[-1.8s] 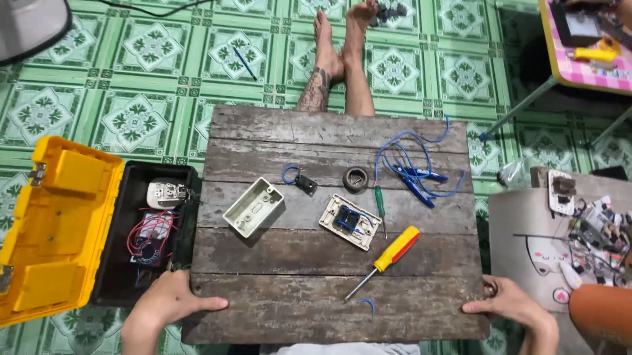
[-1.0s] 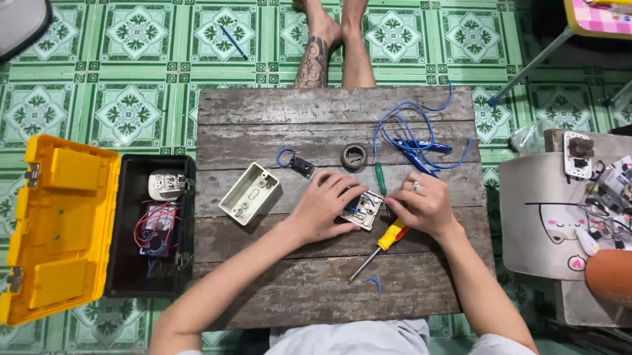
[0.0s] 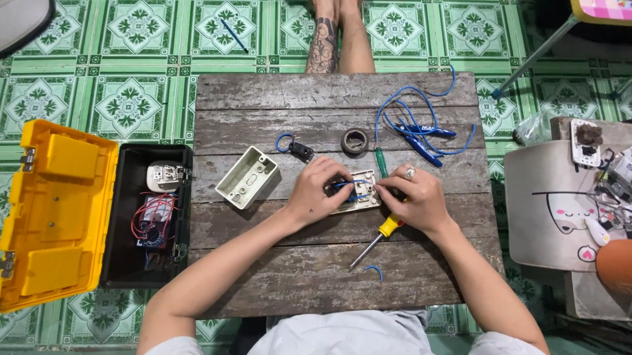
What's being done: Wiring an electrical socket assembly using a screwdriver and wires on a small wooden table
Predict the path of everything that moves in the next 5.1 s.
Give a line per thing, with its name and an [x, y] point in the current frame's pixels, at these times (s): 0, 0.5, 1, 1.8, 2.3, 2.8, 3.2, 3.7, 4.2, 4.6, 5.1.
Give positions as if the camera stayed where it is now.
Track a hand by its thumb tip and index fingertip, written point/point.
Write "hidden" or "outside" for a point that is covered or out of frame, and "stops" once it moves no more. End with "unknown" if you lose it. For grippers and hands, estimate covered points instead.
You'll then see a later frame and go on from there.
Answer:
small green screwdriver: [382, 167] [381, 168] [409, 158] [406, 177] [403, 178] [398, 175] [389, 167] [389, 180] [386, 184] [394, 192] [408, 204]
left hand: [352, 184]/[350, 180] [350, 180]/[351, 177] [363, 209]/[363, 178] [365, 203]/[364, 172] [364, 203]/[363, 170] [361, 201]/[361, 171] [359, 201]/[362, 173] [356, 206]/[359, 174] [354, 204]/[357, 174] [352, 197]/[359, 174] [359, 199]/[361, 174]
right hand: [379, 186]/[381, 187] [387, 182]/[391, 183] [401, 176]/[425, 133] [400, 178]/[418, 163] [398, 179]/[414, 165] [403, 174]/[410, 157] [395, 164]/[401, 139] [390, 185]/[382, 176] [380, 192]/[375, 181] [386, 184]/[380, 181] [383, 195]/[383, 198]

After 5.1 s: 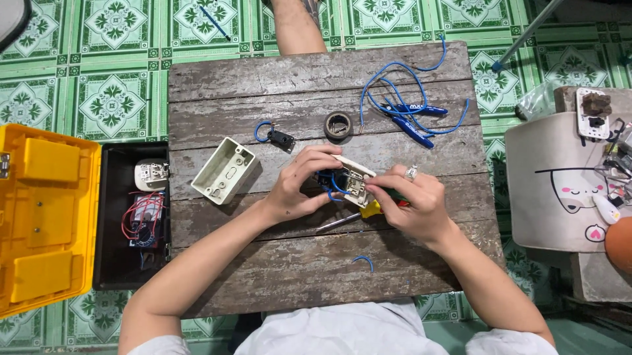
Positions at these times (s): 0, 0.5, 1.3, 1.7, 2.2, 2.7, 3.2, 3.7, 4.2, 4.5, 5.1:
small green screwdriver: [391, 191] [393, 179] [398, 178] [391, 178] [393, 178] [389, 184] [388, 180] [389, 177] [392, 175] [392, 174] [396, 172]
right hand: [368, 183]/[368, 186] [371, 175]/[366, 170] [373, 174]/[370, 172] [378, 175]/[370, 171] [377, 173]/[372, 174] [376, 181]/[371, 176] [373, 179]/[377, 171] [379, 175]/[381, 157] [389, 168]/[384, 148] [386, 170]/[380, 152] [396, 164]/[395, 145]

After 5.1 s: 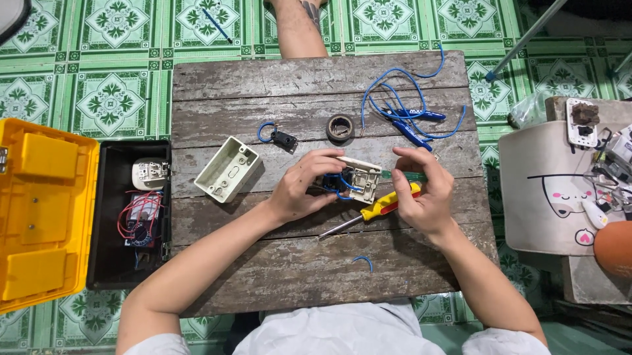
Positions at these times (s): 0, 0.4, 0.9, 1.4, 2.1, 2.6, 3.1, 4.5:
right hand: [394, 168]/[394, 148] [393, 164]/[391, 146] [388, 163]/[386, 147] [383, 173]/[384, 149] [389, 163]/[386, 147] [387, 171]/[386, 150] stops

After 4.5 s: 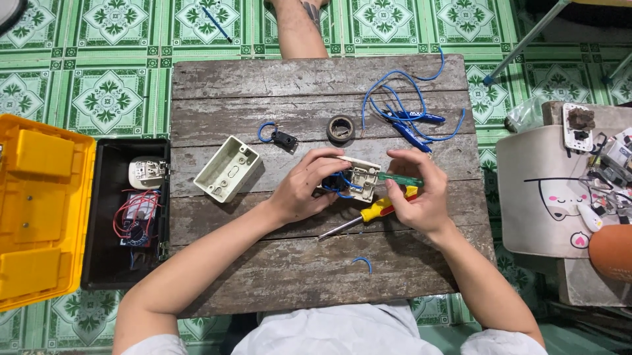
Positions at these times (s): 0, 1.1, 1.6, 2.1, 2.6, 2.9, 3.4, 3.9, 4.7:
small green screwdriver: [393, 178] [379, 201] [381, 236] [380, 238] [392, 199] [387, 196] [380, 169] [374, 166] hidden
yellow and red screwdriver: [364, 217] [364, 217] [364, 217] [364, 217] [364, 217] [367, 213] [374, 210] stops
left hand: [346, 186]/[349, 161] [348, 196]/[349, 166] [349, 194]/[349, 165] [350, 194]/[350, 167] [347, 196]/[348, 164] [345, 194]/[346, 162] [336, 174]/[341, 172] stops
right hand: [384, 174]/[386, 151] [348, 251]/[352, 164] [348, 203]/[348, 202] [348, 205]/[347, 205] [357, 184]/[353, 182] [357, 178]/[354, 176] [373, 177]/[372, 151] [381, 172]/[372, 164] [367, 179]/[364, 178]

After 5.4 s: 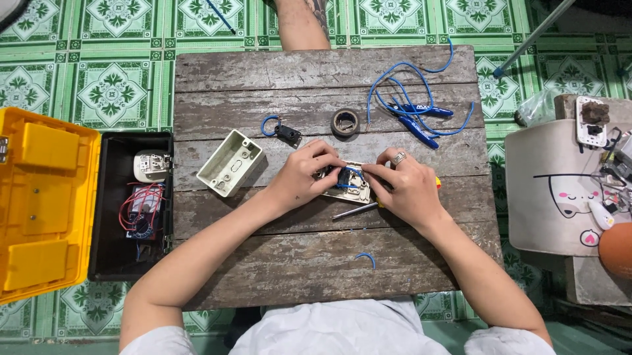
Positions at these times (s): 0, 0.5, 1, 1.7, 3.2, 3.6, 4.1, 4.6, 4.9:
small green screwdriver: hidden hidden hidden hidden hidden hidden [393, 153] [395, 139] outside
left hand: [339, 167]/[341, 167] [340, 171]/[341, 168] [339, 172]/[341, 169] [338, 170]/[342, 166] [341, 169]/[342, 167] [340, 169]/[340, 166] [342, 168]/[342, 165] [340, 190]/[341, 159] [336, 189]/[342, 156]
right hand: [369, 172]/[367, 171] [369, 173]/[368, 171] [366, 170]/[365, 171] [368, 170]/[364, 170] [369, 168]/[367, 168] [379, 162]/[372, 159] [398, 163]/[382, 141] [380, 144]/[376, 131] outside

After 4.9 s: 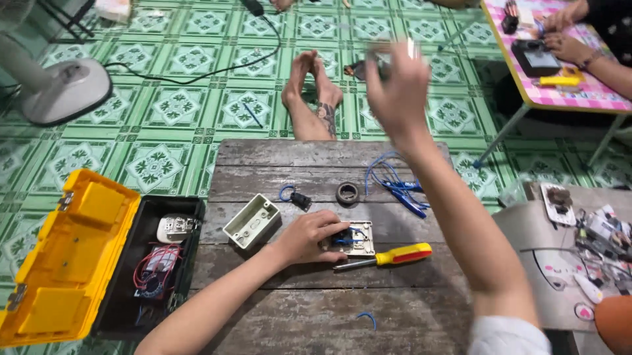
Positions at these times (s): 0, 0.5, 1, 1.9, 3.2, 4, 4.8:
small green screwdriver: [380, 49] [355, 162] [371, 209] [365, 219] hidden hidden [362, 215]
right hand: [368, 60]/[370, 52] [349, 164]/[359, 125] [367, 209]/[373, 182] [365, 222]/[358, 206] [361, 220]/[355, 214] [361, 224]/[351, 212] [363, 218]/[357, 194]

